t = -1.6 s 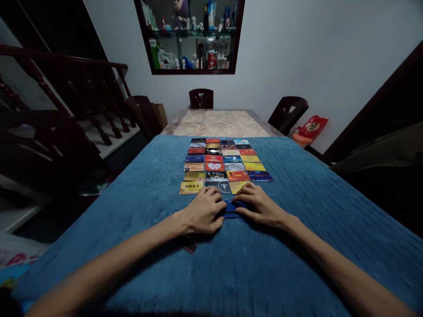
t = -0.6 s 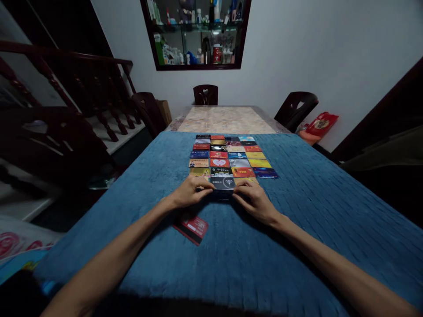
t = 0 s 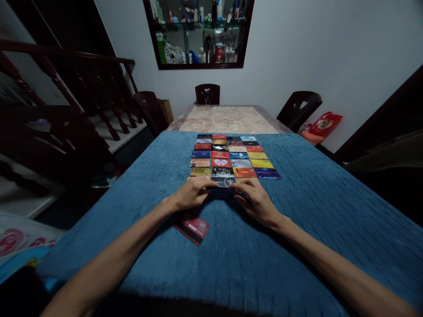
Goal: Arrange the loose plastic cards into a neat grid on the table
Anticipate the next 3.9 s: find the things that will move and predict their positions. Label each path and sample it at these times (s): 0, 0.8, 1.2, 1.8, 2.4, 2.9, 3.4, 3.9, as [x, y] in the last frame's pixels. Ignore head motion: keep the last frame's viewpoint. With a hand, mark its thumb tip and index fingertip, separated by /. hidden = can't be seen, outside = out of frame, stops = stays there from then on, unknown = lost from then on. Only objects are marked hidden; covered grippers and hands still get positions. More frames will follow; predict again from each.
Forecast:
blue plastic card: [223, 193] [222, 193] [222, 190] [224, 184] [211, 165] [203, 151] stops
left hand: [210, 192]/[220, 188] [212, 191]/[222, 187] [212, 191]/[222, 184] [214, 193]/[222, 175] [203, 171]/[207, 161] [197, 158]/[200, 153] stops
right hand: [236, 194]/[228, 186] [230, 199]/[223, 183] [236, 193]/[225, 181] [235, 192]/[231, 173] [220, 172]/[217, 159] [210, 157]/[207, 151] [207, 156]/[207, 151] [207, 156]/[206, 153]

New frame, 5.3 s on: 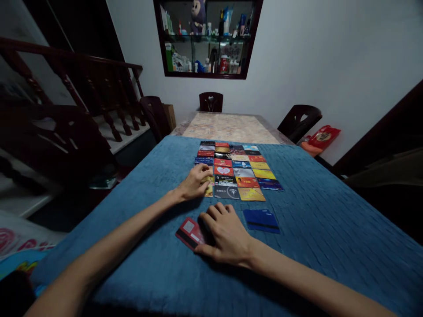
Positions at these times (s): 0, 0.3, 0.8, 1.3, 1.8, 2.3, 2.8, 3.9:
red plastic card: [191, 234] [191, 236] [215, 217] [222, 214] [224, 206] [227, 205] [227, 204] [235, 196]
left hand: [208, 181]/[215, 178] [214, 192]/[220, 190] [217, 200]/[220, 203] [215, 217]/[222, 214] [213, 209]/[224, 207] [212, 208]/[224, 202] [214, 204]/[221, 202] [223, 201]/[231, 187]
right hand: [193, 252]/[201, 225] [193, 257]/[199, 231] [220, 226]/[216, 212] [229, 220]/[224, 214] [237, 206]/[229, 203] [240, 205]/[230, 199] [238, 205]/[229, 197] [245, 201]/[235, 186]

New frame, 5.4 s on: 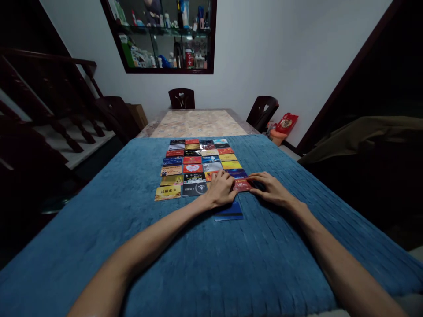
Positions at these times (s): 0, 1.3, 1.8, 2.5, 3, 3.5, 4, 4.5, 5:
blue plastic card: [228, 211] [228, 211] [225, 212] [223, 214] [218, 204] [219, 202] [220, 202] [216, 202] [215, 199]
left hand: [237, 191]/[233, 186] [224, 208]/[226, 195] [219, 224]/[222, 208] [217, 227]/[218, 220] [207, 205]/[214, 202] [205, 206]/[214, 196] [204, 207]/[214, 196] [202, 204]/[211, 192] [202, 206]/[208, 189]
right hand: [249, 189]/[245, 181] [244, 192]/[240, 187] [235, 223]/[229, 208] [234, 222]/[226, 216] [231, 205]/[221, 198] [232, 206]/[220, 193] [230, 205]/[220, 192] [226, 206]/[221, 192] [226, 203]/[219, 188]

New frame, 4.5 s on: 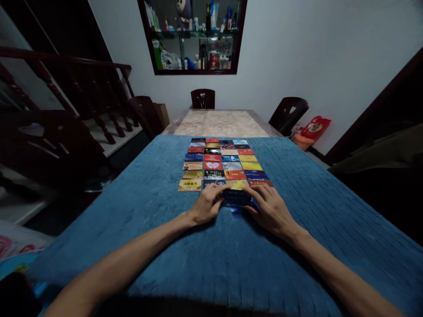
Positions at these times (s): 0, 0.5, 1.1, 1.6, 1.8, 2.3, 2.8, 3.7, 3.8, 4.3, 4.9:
blue plastic card: [236, 197] [235, 195] [221, 186] [200, 165] [196, 158] [194, 155] stops
left hand: [222, 198]/[231, 188] [222, 200]/[229, 184] [211, 195]/[218, 178] [193, 172]/[198, 160] [188, 165]/[194, 156] [188, 161]/[191, 156] [187, 162]/[190, 158] [187, 161]/[191, 159] [187, 161]/[191, 159] [190, 155]/[192, 155] [218, 177]/[219, 181]
right hand: [245, 203]/[242, 189] [246, 200]/[240, 184] [231, 194]/[227, 178] [210, 172]/[207, 160] [205, 166]/[203, 155] [200, 161]/[201, 154] [201, 162]/[201, 158] [202, 161]/[199, 158] [202, 161]/[199, 156] [216, 164]/[212, 163] [244, 187]/[242, 187]

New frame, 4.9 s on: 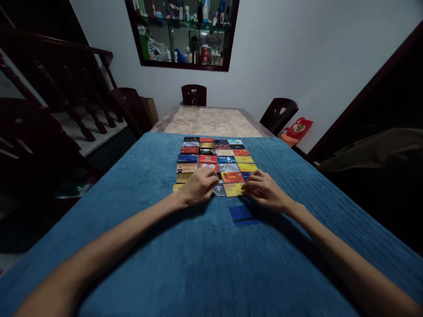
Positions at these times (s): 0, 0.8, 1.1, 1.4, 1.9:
blue plastic card: [245, 215] [243, 215] [243, 215] [239, 211] [237, 199]
left hand: [217, 182]/[218, 186] [239, 225]/[237, 215] [240, 232]/[238, 215] [233, 218]/[237, 212] [225, 202]/[231, 200]
right hand: [244, 192]/[241, 192] [251, 225]/[245, 208] [250, 224]/[243, 208] [249, 215]/[244, 209] [251, 203]/[240, 191]

